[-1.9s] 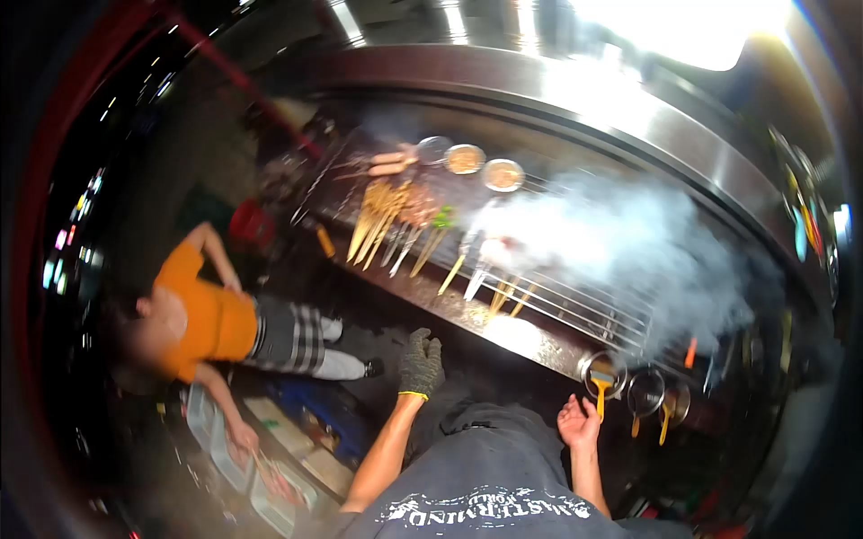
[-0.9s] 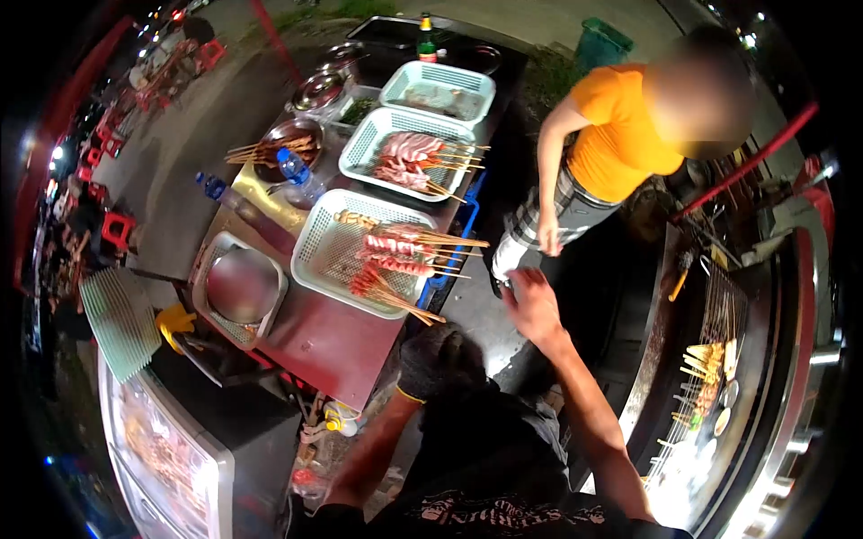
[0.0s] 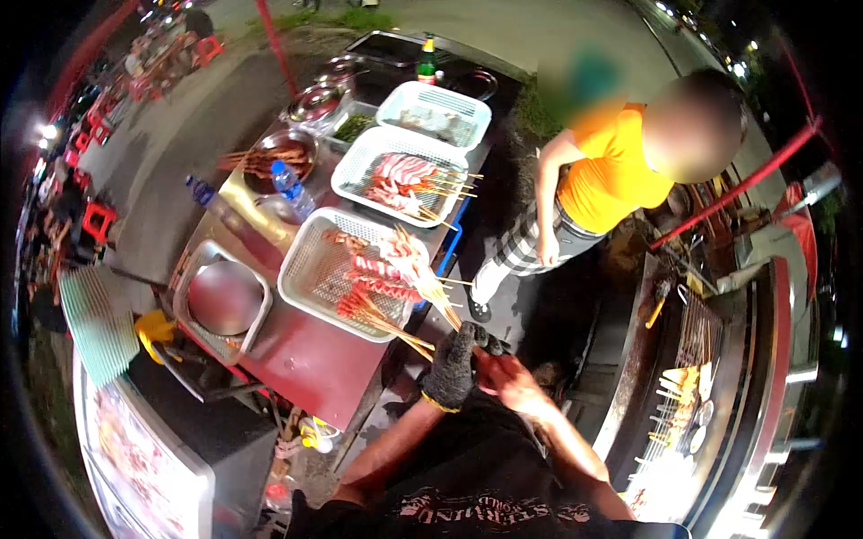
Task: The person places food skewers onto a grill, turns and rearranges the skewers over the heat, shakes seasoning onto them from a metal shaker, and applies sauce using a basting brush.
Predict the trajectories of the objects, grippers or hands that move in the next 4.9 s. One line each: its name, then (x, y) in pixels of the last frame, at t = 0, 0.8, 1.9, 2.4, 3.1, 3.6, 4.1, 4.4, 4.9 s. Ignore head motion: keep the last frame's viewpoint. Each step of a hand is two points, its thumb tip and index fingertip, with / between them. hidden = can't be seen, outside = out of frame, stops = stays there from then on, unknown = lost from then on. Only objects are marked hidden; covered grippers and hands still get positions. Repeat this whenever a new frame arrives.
bunch of thin pale meat skewers: (419, 274) hidden outside outside (622, 538) (621, 530) (621, 533) (613, 531) (605, 531)
left hand: (465, 327)/(478, 335) (616, 334)/(609, 329) outside outside outside (596, 528)/(587, 530) (598, 534)/(586, 532) (594, 532)/(582, 534) (539, 488)/(546, 479)
right hand: (481, 371)/(477, 379) (639, 444)/(622, 453) outside outside outside outside/(577, 538) (589, 538)/(584, 536) (578, 535)/(572, 531) (545, 516)/(539, 513)

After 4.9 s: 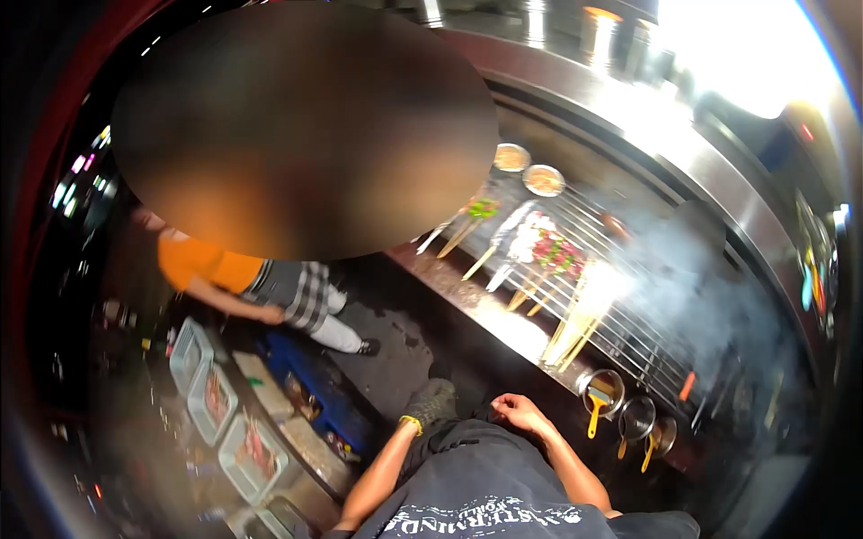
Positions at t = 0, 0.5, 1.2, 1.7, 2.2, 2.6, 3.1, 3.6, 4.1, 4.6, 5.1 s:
bunch of pork belly skewers: (256, 451) (256, 451) (247, 448) (223, 454) (207, 440) (202, 402) (451, 338) (650, 324) (629, 313) (641, 319) (621, 319)
left hand: (455, 401)/(452, 388) (277, 424)/(274, 423) (253, 450)/(245, 446) (247, 449)/(242, 442) (251, 434)/(250, 430) (259, 408)/(263, 401) (425, 426)/(440, 413) (572, 356)/(573, 365) (571, 354)/(567, 364) (569, 357)/(564, 369) (569, 358)/(562, 370)
right hand: (496, 404)/(495, 406) (429, 388)/(434, 389) (262, 429)/(264, 420) (249, 443)/(249, 439) (223, 432)/(237, 435) (258, 414)/(264, 413) (445, 423)/(441, 417) (612, 383)/(604, 379) (596, 367)/(587, 363) (606, 375)/(602, 374) (602, 371)/(602, 378)

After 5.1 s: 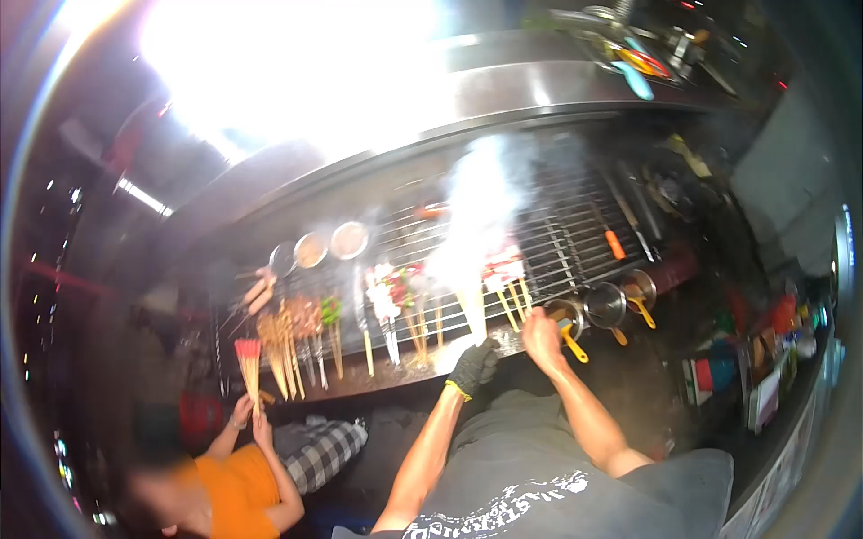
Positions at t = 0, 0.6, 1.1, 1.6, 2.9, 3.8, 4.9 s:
basting brush: (615, 330) (615, 330) (615, 330) (615, 330) (615, 330) (614, 333) (312, 321)
left hand: (491, 341)/(498, 352) (322, 406)/(306, 403) (299, 382)/(274, 382) (274, 378)/(270, 381) (291, 386)/(302, 388) (282, 380)/(296, 384) (250, 341)/(246, 334)
right hand: (528, 317)/(535, 319) (470, 365)/(474, 363) (358, 407)/(363, 404) (318, 409)/(324, 406) (344, 410)/(350, 408) (608, 341)/(627, 350) (301, 344)/(292, 335)

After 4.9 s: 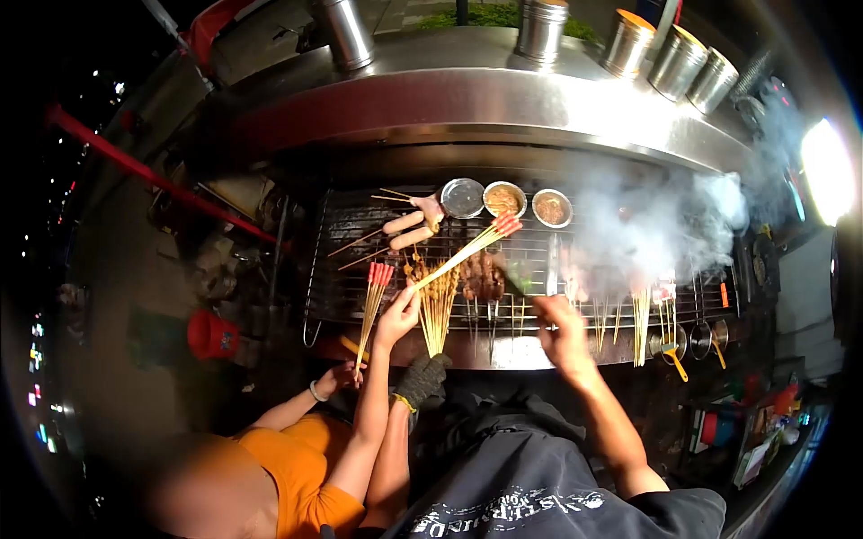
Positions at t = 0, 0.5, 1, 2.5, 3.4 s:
basting brush: (516, 286) (420, 307) (454, 272) hidden (716, 325)
left hand: (400, 287)/(402, 277) (420, 342)/(427, 342) (439, 366)/(445, 366) (488, 376)/(480, 360) (459, 360)/(452, 360)
right hand: (545, 315)/(541, 301) (442, 363)/(426, 342) (476, 324)/(462, 304) (565, 281)/(561, 281) (731, 346)/(729, 342)

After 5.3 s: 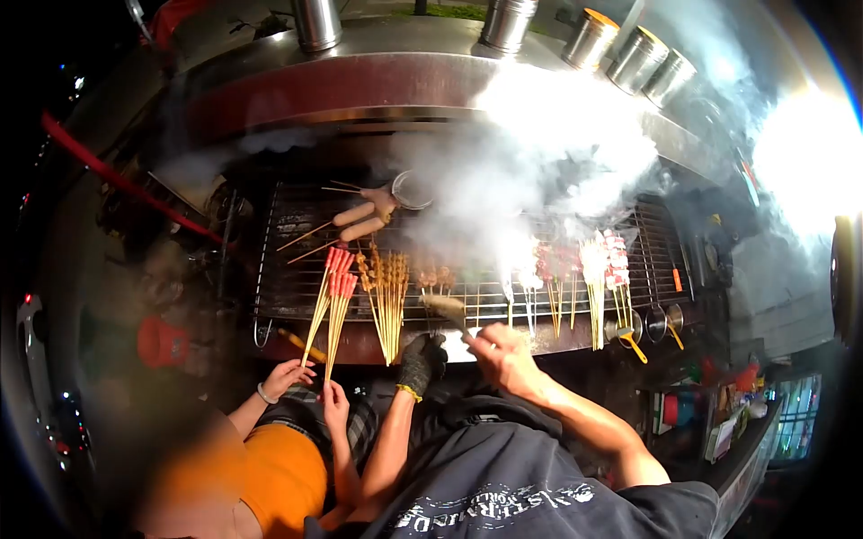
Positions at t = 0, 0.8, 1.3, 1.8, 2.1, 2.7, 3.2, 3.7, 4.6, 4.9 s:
basting brush: (450, 313) (535, 297) (677, 305) (657, 328) (652, 331) (676, 299) (498, 279) (506, 296) (654, 330) (655, 328)
left hand: (441, 345)/(440, 349) (479, 333)/(469, 336) (481, 327)/(478, 326) (478, 333)/(487, 327) (478, 343)/(477, 338) (488, 340)/(488, 338) (484, 336)/(485, 339) (489, 336)/(488, 339) (361, 350)/(367, 344) (371, 353)/(372, 349)
right hand: (479, 352)/(469, 336) (558, 339)/(557, 324) (686, 327)/(686, 319) (671, 337)/(667, 335) (661, 335)/(656, 334) (689, 316)/(687, 311) (518, 325)/(505, 308) (538, 335)/(531, 318) (661, 336)/(657, 334) (658, 332)/(654, 331)

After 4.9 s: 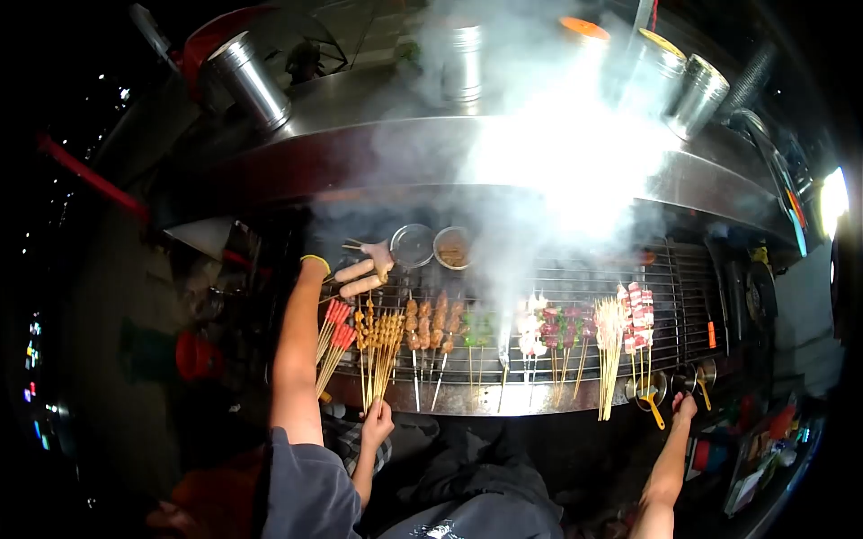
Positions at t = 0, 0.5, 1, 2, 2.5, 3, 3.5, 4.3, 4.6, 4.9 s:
basting brush: (684, 385) (686, 387) (709, 390) (444, 368) (640, 376) (697, 385) (702, 389) (687, 386) stops
skewered chicken wing: (378, 255) (362, 249) (420, 318) (438, 333) (501, 319) hidden hidden (576, 278) stops
left hand: (371, 402)/(371, 399) (384, 400)/(375, 399) (403, 386)/(410, 389) (434, 406)/(430, 403) (441, 366)/(443, 362) (364, 392)/(371, 399) (525, 245)/(516, 252) (543, 426)/(537, 418) (527, 426)/(517, 420) (539, 402)/(534, 399)
right hand: (687, 390)/(683, 389) (696, 389)/(692, 389) (718, 401)/(716, 398) (450, 402)/(442, 387) (650, 393)/(647, 383) (709, 411)/(707, 403) (714, 408)/(710, 403) (698, 400)/(695, 397) (701, 399)/(696, 396) (694, 397)/(688, 396)

